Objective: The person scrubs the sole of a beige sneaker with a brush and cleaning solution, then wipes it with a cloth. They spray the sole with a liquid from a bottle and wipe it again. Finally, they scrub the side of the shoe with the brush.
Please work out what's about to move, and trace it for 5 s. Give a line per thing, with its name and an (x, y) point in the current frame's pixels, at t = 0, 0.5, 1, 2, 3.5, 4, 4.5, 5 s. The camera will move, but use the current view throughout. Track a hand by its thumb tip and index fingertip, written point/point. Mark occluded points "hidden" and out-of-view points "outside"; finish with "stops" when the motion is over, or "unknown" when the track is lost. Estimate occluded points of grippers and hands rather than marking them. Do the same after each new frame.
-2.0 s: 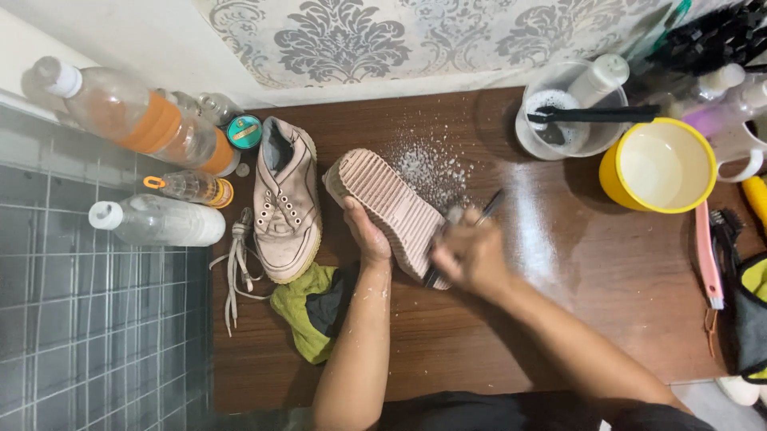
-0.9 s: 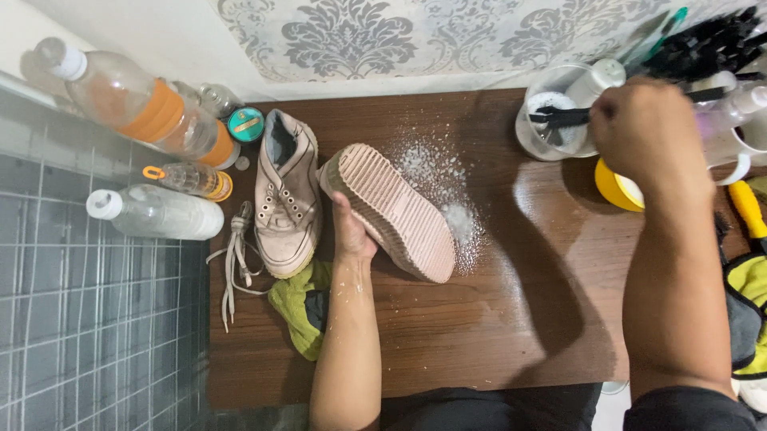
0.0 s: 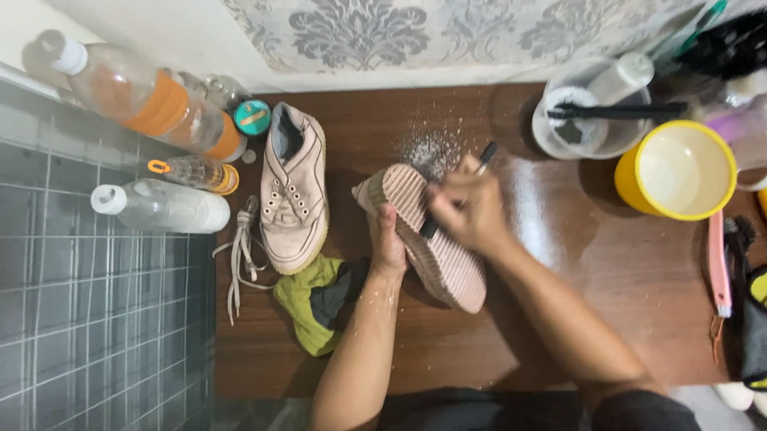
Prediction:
black scrubbing toothbrush: (460, 189) (459, 194) (459, 192) (482, 176) (489, 172) (485, 163) (478, 166) (471, 172)
left hand: (394, 206)/(394, 167) (391, 207)/(391, 168) (405, 205)/(401, 164) (404, 211)/(397, 170) (401, 213)/(390, 172) (406, 218)/(391, 173) (396, 212)/(387, 171) (403, 221)/(386, 178)
right hand: (430, 194)/(445, 213) (428, 195)/(446, 217) (428, 193)/(442, 217) (451, 170)/(469, 199) (458, 167)/(475, 192) (455, 160)/(471, 187) (443, 165)/(462, 190) (444, 171)/(459, 196)

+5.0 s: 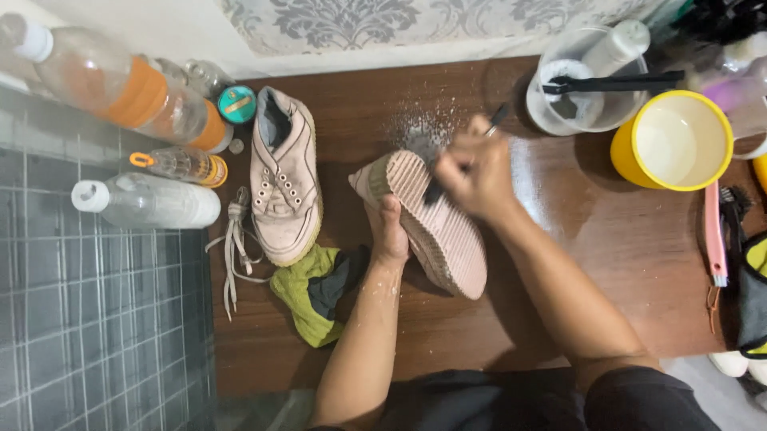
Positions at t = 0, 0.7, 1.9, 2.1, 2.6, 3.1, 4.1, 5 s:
black scrubbing toothbrush: (466, 153) (456, 175) (490, 160) (478, 179) (476, 197) (469, 191) (451, 177) (637, 121)
left hand: (399, 207)/(379, 164) (399, 199)/(386, 155) (390, 204)/(382, 159) (399, 196)/(381, 155) (392, 199)/(376, 162) (391, 196)/(385, 151) (382, 197)/(391, 154) (383, 190)/(352, 142)
right hand: (439, 153)/(455, 179) (419, 176)/(445, 205) (460, 154)/(480, 180) (451, 182)/(464, 204) (447, 200)/(464, 223) (435, 194)/(455, 219) (418, 180)/(437, 206) (612, 110)/(604, 116)

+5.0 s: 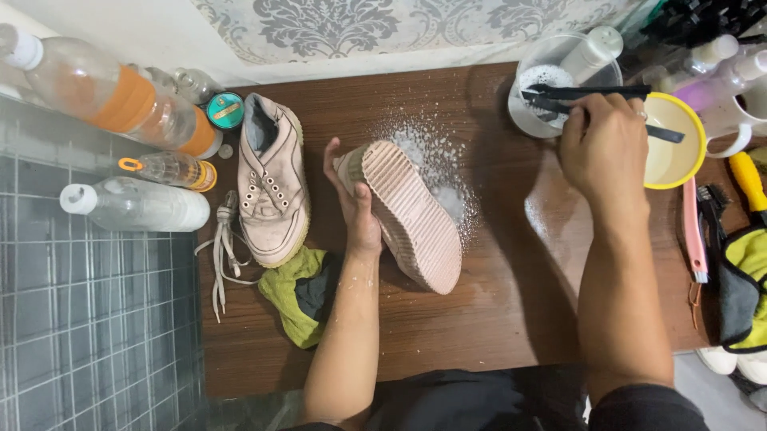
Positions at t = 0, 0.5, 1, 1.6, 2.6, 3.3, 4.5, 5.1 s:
beige sneaker: (405, 215) (401, 210) (408, 223) (425, 233) stops
black scrubbing toothbrush: (608, 120) (606, 98) (643, 91) (449, 158) (458, 155) (466, 145) (443, 161) (465, 145)
left hand: (361, 189)/(334, 143) (351, 173)/(346, 142) (358, 182)/(354, 157) (377, 189)/(373, 165) (374, 191)/(379, 168) stops
right hand: (583, 109)/(577, 116) (585, 105)/(576, 108) (590, 79)/(588, 86) (415, 156)/(436, 182) (421, 157)/(438, 185) (437, 137)/(452, 161) (413, 160)/(432, 183) (438, 137)/(453, 166)

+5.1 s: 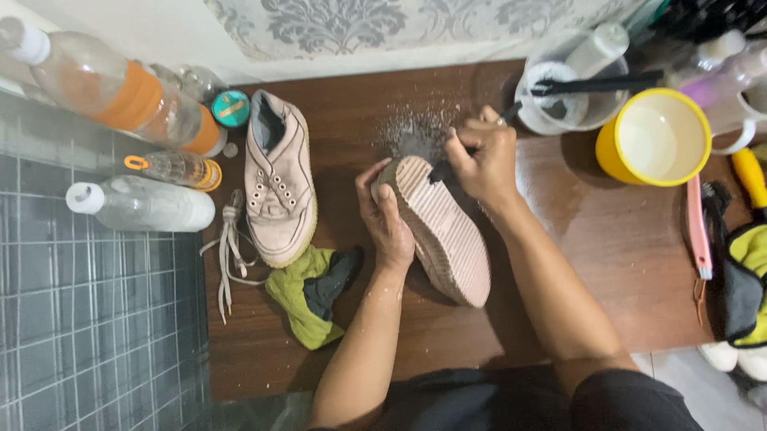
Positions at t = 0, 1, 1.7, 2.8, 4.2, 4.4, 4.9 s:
black scrubbing toothbrush: (476, 141) (480, 176) (443, 169) (469, 139) (617, 98) (611, 87) (504, 136)
right hand: (448, 133)/(463, 162) (455, 174)/(468, 199) (413, 168)/(432, 193) (439, 145)/(452, 164) (586, 99)/(585, 103) (580, 92)/(577, 98) (469, 122)/(488, 149)

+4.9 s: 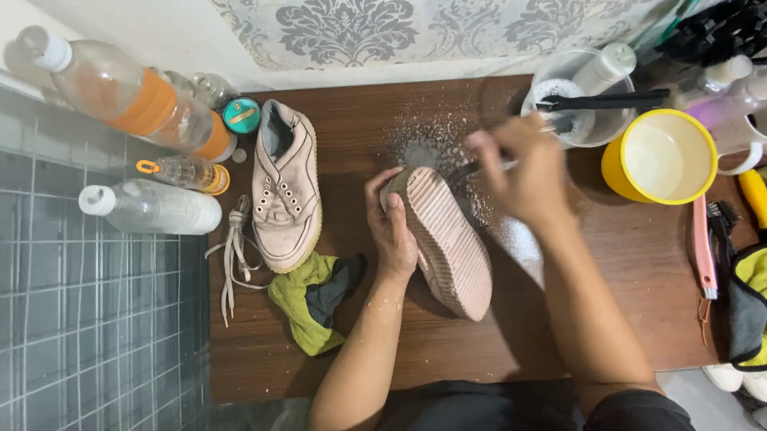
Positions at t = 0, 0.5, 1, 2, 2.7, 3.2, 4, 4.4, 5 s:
black scrubbing toothbrush: (509, 152) (464, 162) (467, 170) (461, 180) (460, 149) (451, 156) (466, 153) (467, 152) (468, 169)
right hand: (475, 137)/(493, 164) (429, 163)/(450, 190) (435, 174)/(452, 195) (425, 176)/(446, 206) (416, 160)/(433, 182) (403, 169)/(434, 189) (429, 162)/(445, 180) (432, 155)/(443, 179) (435, 172)/(450, 195)

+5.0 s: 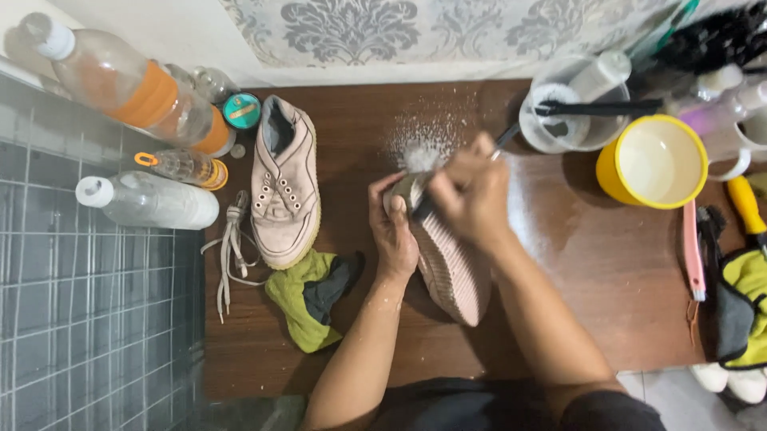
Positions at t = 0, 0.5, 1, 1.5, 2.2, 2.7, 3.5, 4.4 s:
beige sneaker: (445, 250) (447, 247) (448, 253) (444, 251) (443, 249) (444, 249) (428, 261) (433, 258)
black scrubbing toothbrush: (467, 170) (468, 168) (459, 184) (463, 194) (502, 165) (488, 152) (460, 158) (483, 127)
left hand: (396, 199)/(404, 176) (395, 198)/(403, 173) (399, 203)/(408, 176) (391, 204)/(401, 176) (398, 206)/(406, 178) (394, 207)/(405, 177) (422, 180)/(442, 174) (430, 189)/(452, 176)
right hand: (435, 172)/(449, 195) (434, 170)/(451, 194) (427, 186)/(442, 210) (426, 189)/(446, 220) (470, 163)/(472, 190) (460, 147)/(471, 177) (412, 179)/(441, 193) (434, 146)/(461, 162)

